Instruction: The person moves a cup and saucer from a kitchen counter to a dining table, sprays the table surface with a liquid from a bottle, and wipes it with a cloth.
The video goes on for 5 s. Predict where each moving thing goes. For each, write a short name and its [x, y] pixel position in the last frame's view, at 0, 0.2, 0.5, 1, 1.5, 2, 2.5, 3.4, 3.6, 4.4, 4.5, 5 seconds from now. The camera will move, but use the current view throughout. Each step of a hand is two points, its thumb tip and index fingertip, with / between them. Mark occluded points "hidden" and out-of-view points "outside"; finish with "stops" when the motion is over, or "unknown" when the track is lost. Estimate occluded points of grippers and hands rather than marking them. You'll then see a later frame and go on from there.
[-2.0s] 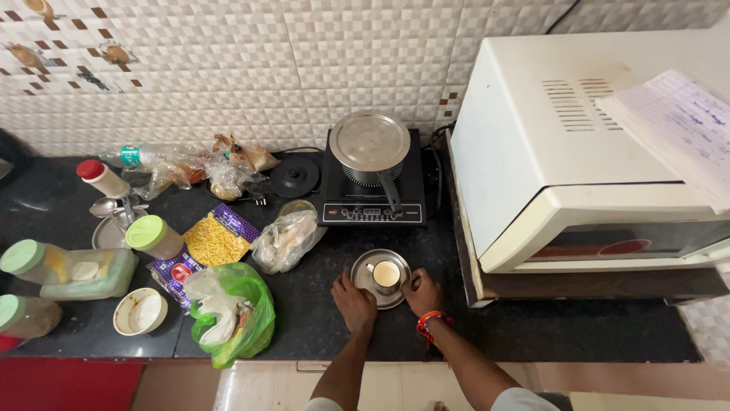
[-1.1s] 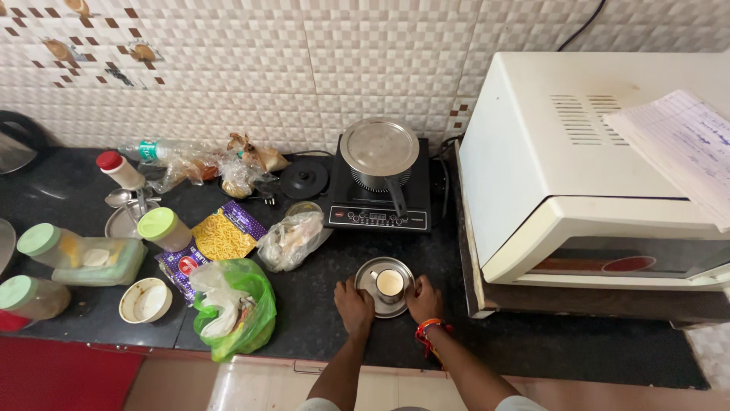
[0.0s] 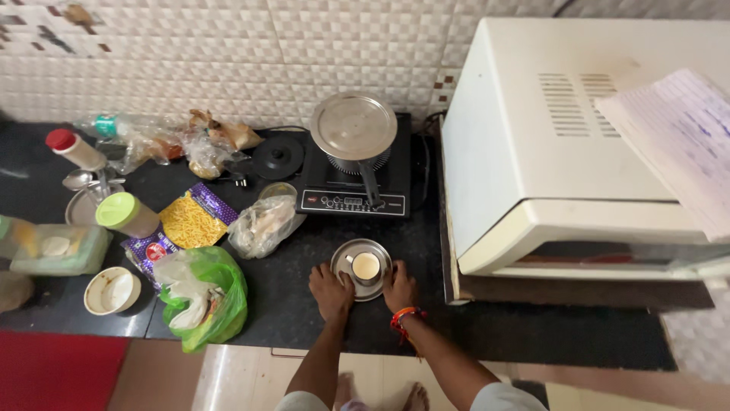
steel saucer: [362, 269] [362, 271] [364, 271] [392, 301] [445, 367] outside outside outside outside outside outside outside
cup of tea: [366, 267] [368, 269] [373, 269] [404, 301] [454, 366] outside outside outside outside outside outside outside
left hand: [342, 273]/[331, 264] [344, 276]/[332, 269] [345, 275]/[334, 267] [367, 295]/[363, 289] [417, 354]/[413, 345] outside outside outside outside outside outside outside
right hand: [385, 268]/[392, 267] [387, 268]/[392, 264] [391, 271]/[396, 266] [420, 309]/[426, 305] [480, 383]/[486, 375] outside outside outside outside outside outside outside

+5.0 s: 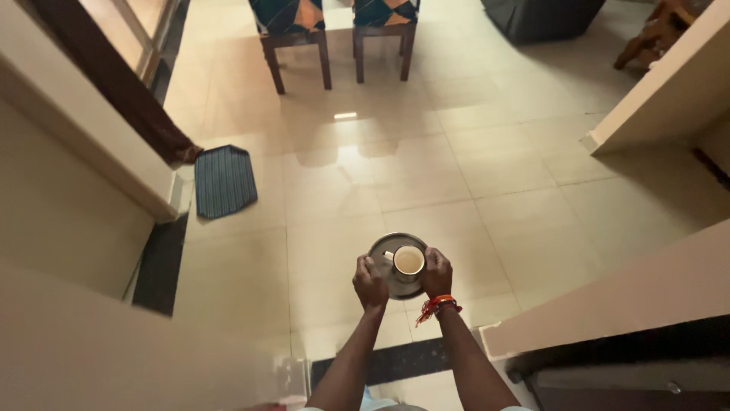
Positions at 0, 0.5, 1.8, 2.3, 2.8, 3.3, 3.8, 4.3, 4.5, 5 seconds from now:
steel saucer: [400, 266] [378, 216] [393, 127] [366, 102] [343, 86] [347, 64] [347, 46] [327, 29] [315, 21] [301, 21]
cup of tea: [408, 261] [386, 213] [398, 123] [369, 98] [347, 83] [350, 60] [350, 43] [329, 25] [318, 18] [304, 17]
left hand: [367, 258]/[372, 254] [347, 205]/[353, 205] [369, 123]/[367, 114] [349, 102]/[344, 86] [326, 86]/[326, 71] [334, 67]/[328, 53] [335, 51]/[327, 39] [315, 33]/[308, 21] [303, 25]/[296, 13] [290, 25]/[283, 14]
right hand: [431, 246]/[425, 251] [407, 202]/[400, 210] [412, 116]/[411, 107] [383, 94]/[381, 86] [360, 78]/[358, 71] [362, 53]/[360, 51] [361, 32]/[356, 32] [341, 17]/[339, 19] [330, 9]/[328, 11] [316, 8]/[314, 11]

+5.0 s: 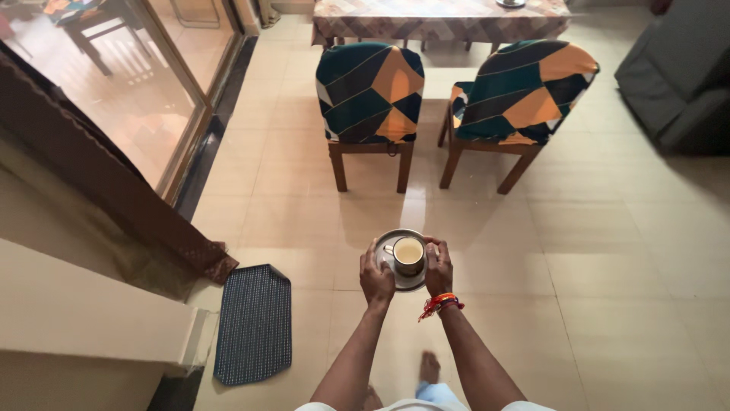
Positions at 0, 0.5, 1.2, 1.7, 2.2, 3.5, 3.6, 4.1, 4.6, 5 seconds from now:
steel saucer: [403, 259] [389, 213] [369, 184] [325, 159] [303, 149] [267, 90] [261, 86] [236, 72] [235, 57] [237, 40]
cup of tea: [408, 253] [391, 207] [370, 177] [327, 154] [304, 143] [268, 85] [262, 81] [236, 68] [235, 54] [236, 36]
left hand: [383, 264]/[374, 239] [376, 215]/[359, 201] [356, 184]/[340, 178] [311, 158]/[297, 152] [289, 146]/[276, 140] [257, 91]/[242, 85] [250, 88]/[235, 79] [225, 73]/[212, 62] [227, 64]/[212, 50] [228, 47]/[215, 34]
right hand: [432, 245]/[426, 241] [412, 194]/[406, 191] [386, 163]/[380, 162] [343, 143]/[339, 139] [320, 133]/[316, 130] [280, 75]/[277, 75] [273, 70]/[270, 70] [247, 60]/[248, 57] [241, 44]/[245, 41] [242, 26]/[246, 24]

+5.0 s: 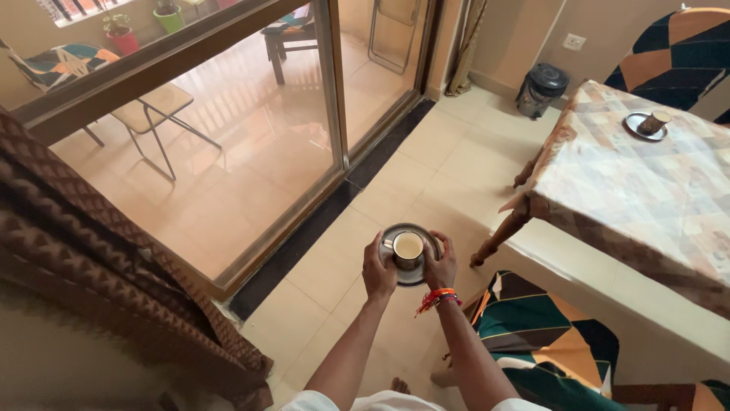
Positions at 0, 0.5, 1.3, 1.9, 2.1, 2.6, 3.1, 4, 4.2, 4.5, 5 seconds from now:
steel saucer: [406, 255] [414, 236] [417, 189] [461, 162] [473, 154] [488, 145] [497, 118] [525, 126] [544, 126] [566, 132] [587, 137]
cup of tea: [408, 249] [416, 231] [422, 186] [464, 158] [477, 152] [493, 141] [503, 116] [532, 125] [551, 125] [572, 131] [594, 138]
left hand: [388, 257]/[380, 231] [399, 236]/[392, 213] [406, 179]/[403, 164] [445, 161]/[444, 139] [459, 155]/[457, 132] [475, 143]/[472, 122] [484, 110]/[488, 96] [511, 108]/[521, 102] [531, 109]/[539, 104] [554, 112]/[562, 110] [577, 119]/[590, 119]
right hand: [425, 241]/[433, 233] [435, 222]/[439, 220] [440, 185]/[445, 184] [483, 156]/[487, 154] [495, 149]/[499, 147] [509, 141]/[513, 140] [517, 118]/[525, 118] [551, 137]/[552, 140] [570, 137]/[573, 138] [589, 145]/[593, 146] [609, 151]/[612, 154]

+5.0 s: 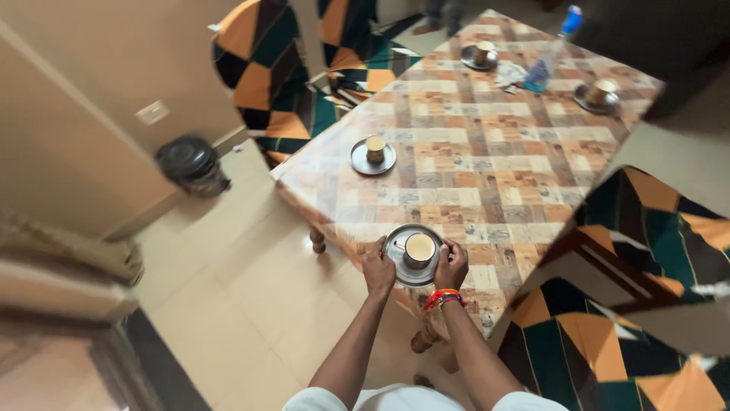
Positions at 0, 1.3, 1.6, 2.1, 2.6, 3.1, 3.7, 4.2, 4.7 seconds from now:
steel saucer: [413, 255] [483, 252] [481, 236] [486, 224] [490, 217] [488, 218] [488, 219] [475, 210] [475, 210]
cup of tea: [419, 249] [488, 250] [488, 237] [493, 222] [496, 216] [496, 217] [496, 218] [481, 205] [481, 205]
left hand: [383, 254]/[385, 237] [456, 246]/[463, 229] [458, 226]/[465, 211] [466, 226]/[470, 207] [464, 231]/[468, 199] [442, 239]/[453, 211] [451, 237]/[460, 212] [448, 237]/[457, 207] [447, 238]/[455, 213]
right hand: [447, 245]/[446, 241] [509, 264]/[518, 256] [496, 257]/[511, 247] [490, 246]/[515, 236] [488, 245]/[530, 240] [484, 252]/[523, 242] [482, 255]/[510, 245] [475, 255]/[489, 236] [475, 250]/[493, 233]

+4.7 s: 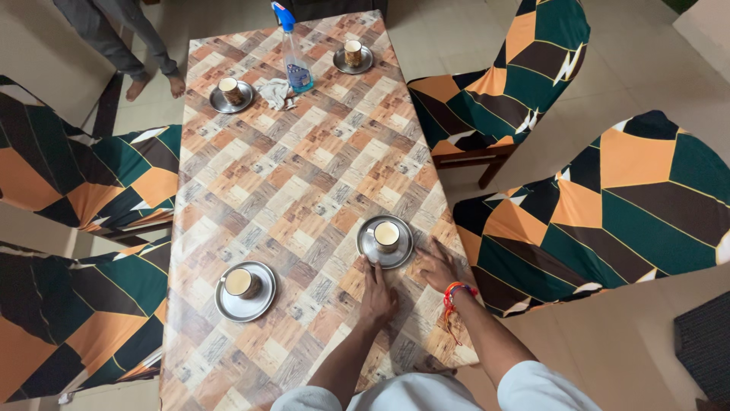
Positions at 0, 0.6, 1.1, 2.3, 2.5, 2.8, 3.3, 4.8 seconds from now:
left hand: [392, 290]/[373, 263] [393, 292]/[379, 264] [392, 297]/[374, 266] [412, 315]/[385, 282] [417, 325]/[388, 288] [419, 327]/[391, 289] [413, 341]/[393, 288] [430, 316]/[428, 285]
right hand: [416, 272]/[413, 245] [414, 271]/[413, 244] [418, 274]/[416, 247] [423, 314]/[425, 284] [429, 322]/[427, 292] [428, 321]/[426, 292] [433, 319]/[425, 292] [437, 314]/[445, 294]

